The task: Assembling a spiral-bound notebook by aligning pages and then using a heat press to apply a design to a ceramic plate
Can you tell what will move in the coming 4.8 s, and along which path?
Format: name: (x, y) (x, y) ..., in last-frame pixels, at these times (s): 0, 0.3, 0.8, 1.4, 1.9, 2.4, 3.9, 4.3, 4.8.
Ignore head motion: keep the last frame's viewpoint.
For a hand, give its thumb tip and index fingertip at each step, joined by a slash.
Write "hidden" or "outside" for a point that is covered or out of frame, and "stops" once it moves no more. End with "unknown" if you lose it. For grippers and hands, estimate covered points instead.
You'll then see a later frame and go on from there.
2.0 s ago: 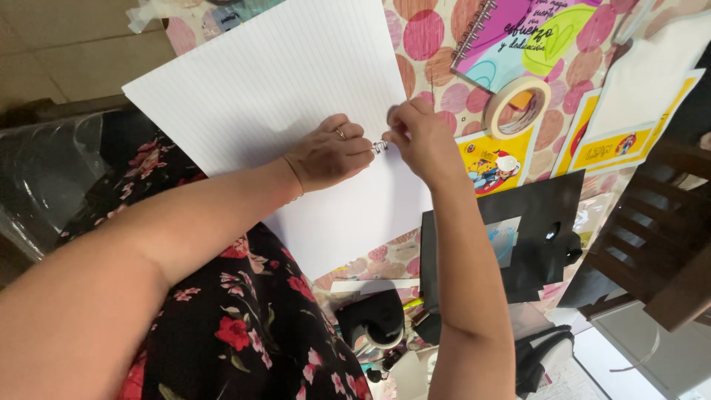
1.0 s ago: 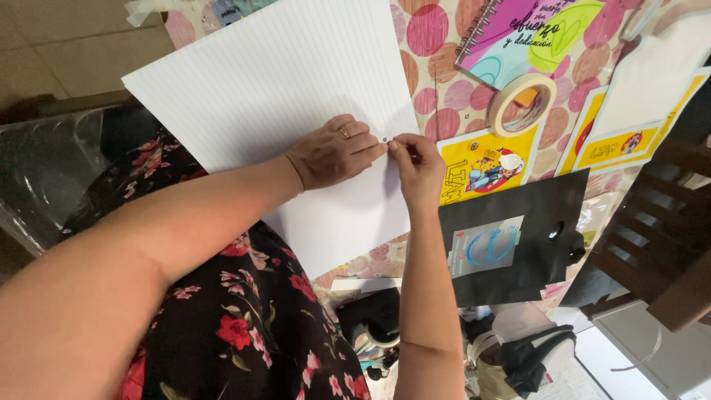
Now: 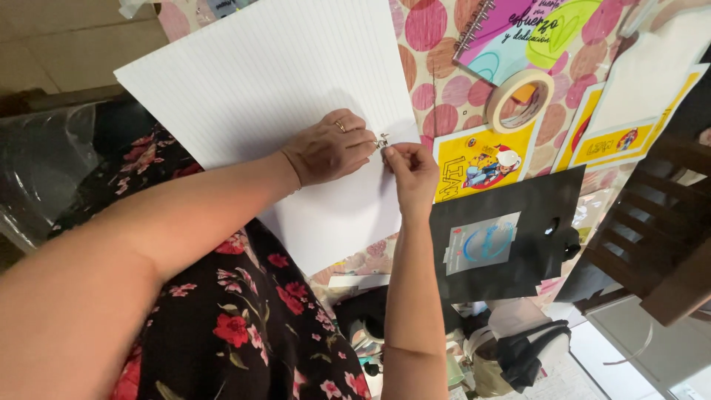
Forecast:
left hand: (368, 158)/(369, 149) (370, 155)/(364, 151) (374, 155)/(359, 153) (374, 152)/(362, 152) (351, 160)/(360, 144) (349, 155)/(354, 145) (348, 165)/(354, 144) (349, 157)/(358, 146) (346, 156)/(360, 149)
right hand: (388, 149)/(394, 147) (378, 146)/(387, 150) (381, 141)/(388, 148) (379, 135)/(389, 146) (375, 162)/(380, 160) (377, 148)/(378, 153) (363, 149)/(370, 155) (367, 153)/(371, 155) (368, 156)/(372, 155)

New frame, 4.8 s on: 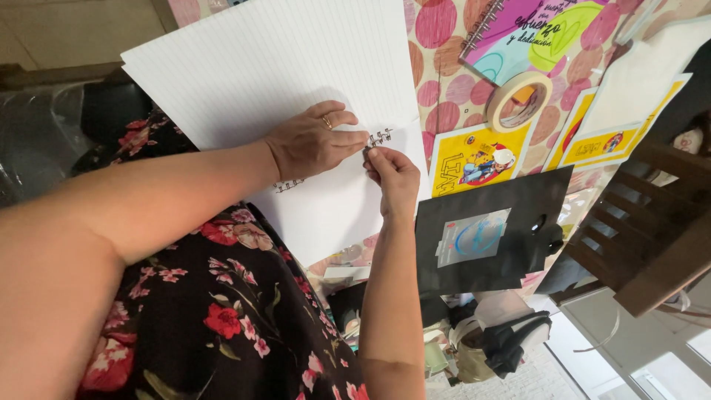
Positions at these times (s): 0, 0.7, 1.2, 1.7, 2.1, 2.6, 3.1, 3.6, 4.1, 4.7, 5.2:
spiral-bound notebook with black photo cover: (302, 107) (304, 109) (304, 105) (303, 106) (303, 105) (304, 104) (302, 101) (302, 99) (304, 100) (305, 97) (316, 128)
left hand: (349, 150)/(364, 143) (346, 151)/(364, 143) (351, 149)/(363, 141) (352, 149)/(363, 141) (353, 146)/(364, 139) (353, 145)/(365, 137) (354, 145)/(366, 139) (353, 146)/(364, 142) (356, 147)/(362, 142) (339, 140)/(352, 145) (274, 170)/(284, 169)
right hand: (370, 150)/(374, 149) (369, 142)/(371, 150) (372, 157)/(374, 154) (366, 150)/(369, 151) (365, 145)/(368, 150) (381, 148)/(383, 143) (373, 137)/(373, 130) (374, 135)/(374, 129) (416, 130)/(421, 127) (340, 183)/(347, 170) (308, 189)/(305, 179)

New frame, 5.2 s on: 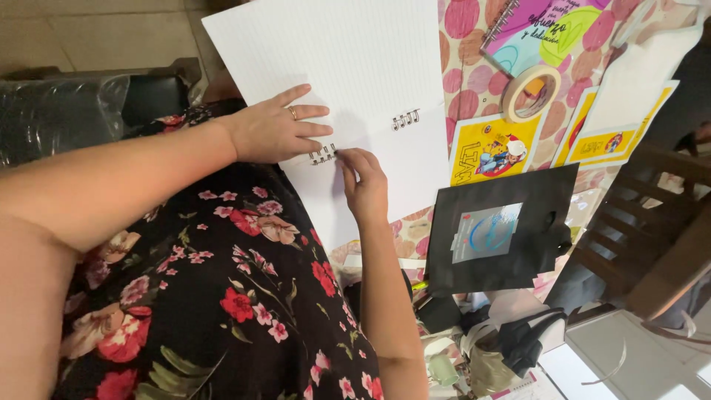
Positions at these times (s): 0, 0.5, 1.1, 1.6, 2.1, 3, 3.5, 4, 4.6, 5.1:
left hand: (306, 146)/(317, 144) (306, 152)/(312, 150) (311, 160)/(326, 151) (312, 162)/(318, 147) (307, 165)/(307, 145) (328, 172)/(327, 142) (330, 162)/(326, 147) (329, 163)/(321, 152) (321, 168)/(312, 148) (324, 160)/(318, 150)
right hand: (340, 162)/(338, 151) (336, 155)/(337, 150) (342, 139)/(344, 139) (329, 155)/(336, 142) (311, 158)/(318, 152) (340, 149)/(339, 144) (335, 148)/(336, 145) (332, 141)/(333, 142) (332, 159)/(332, 149) (327, 153)/(325, 149)

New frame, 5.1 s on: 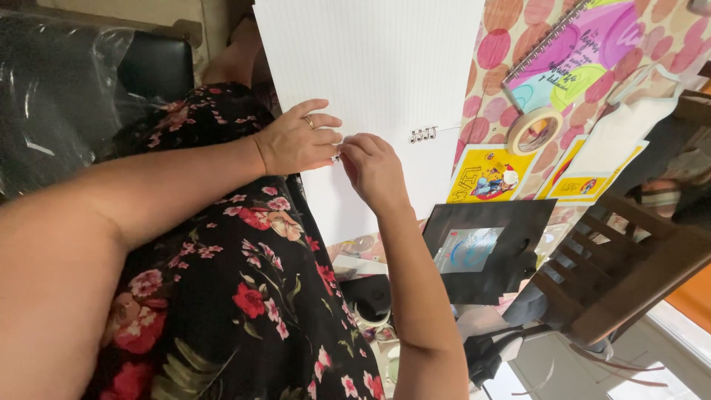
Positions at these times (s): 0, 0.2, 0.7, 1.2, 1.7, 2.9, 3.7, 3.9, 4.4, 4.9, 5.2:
left hand: (339, 162)/(334, 150) (338, 161)/(331, 152) (337, 164)/(327, 151) (325, 166)/(322, 153) (325, 166)/(329, 156) (324, 162)/(325, 154) (322, 161)/(322, 154) (322, 159)/(323, 153) (323, 160)/(324, 154) (309, 53)/outside (294, 41)/(264, 1)
right hand: (343, 155)/(341, 150) (342, 150)/(341, 147) (347, 149)/(346, 145) (338, 160)/(338, 152) (337, 155)/(338, 150) (336, 161)/(334, 153) (333, 156)/(334, 150) (334, 152)/(335, 151) (335, 152)/(335, 151) (372, 217)/(380, 209) (357, 226)/(372, 216)

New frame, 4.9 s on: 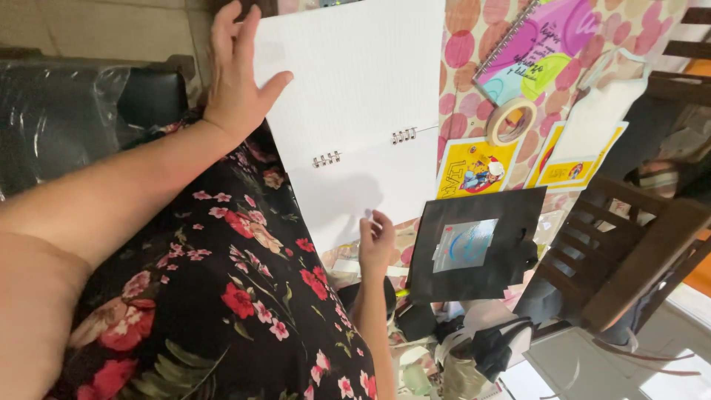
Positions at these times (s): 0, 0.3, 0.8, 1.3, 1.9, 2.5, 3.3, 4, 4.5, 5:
spiral-bound notebook with black photo cover: (358, 124) (354, 126) (354, 132) (355, 126) (355, 123) (353, 128) (356, 131) (365, 109) (351, 100) (397, 142)
left hand: (289, 71)/(257, 14) (276, 62)/(245, 30) (289, 77)/(273, 50) (312, 180)/(326, 173) (312, 182)/(325, 177) (309, 185)/(328, 177) (287, 115)/(290, 79) (265, 112)/(269, 101) (270, 107)/(265, 78) (329, 256)/(353, 242)
right hand: (366, 219)/(374, 212) (353, 229)/(367, 219) (333, 174)/(335, 166) (327, 160)/(330, 158) (327, 162)/(330, 159) (376, 167)/(379, 162) (364, 231)/(368, 232) (350, 194)/(376, 169) (333, 169)/(373, 150) (393, 180)/(411, 168)

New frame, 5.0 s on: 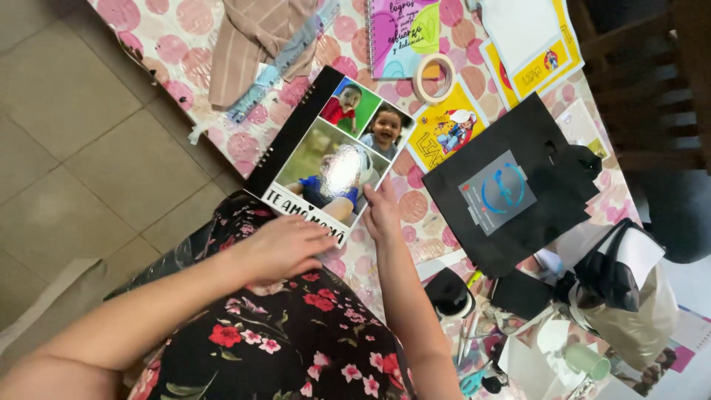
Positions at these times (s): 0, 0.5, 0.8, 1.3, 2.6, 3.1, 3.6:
left hand: (323, 265)/(338, 245) (282, 176)/(275, 161) (296, 188)/(290, 172) (320, 208)/(301, 194) outside outside outside
right hand: (365, 182)/(375, 164) (371, 201)/(377, 192) (375, 196)/(378, 190) (378, 186)/(390, 172) unknown

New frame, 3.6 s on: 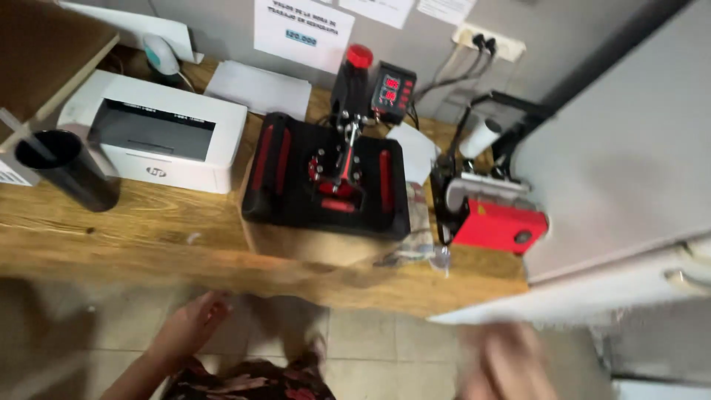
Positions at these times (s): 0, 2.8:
left hand: (225, 315)/(228, 295) outside

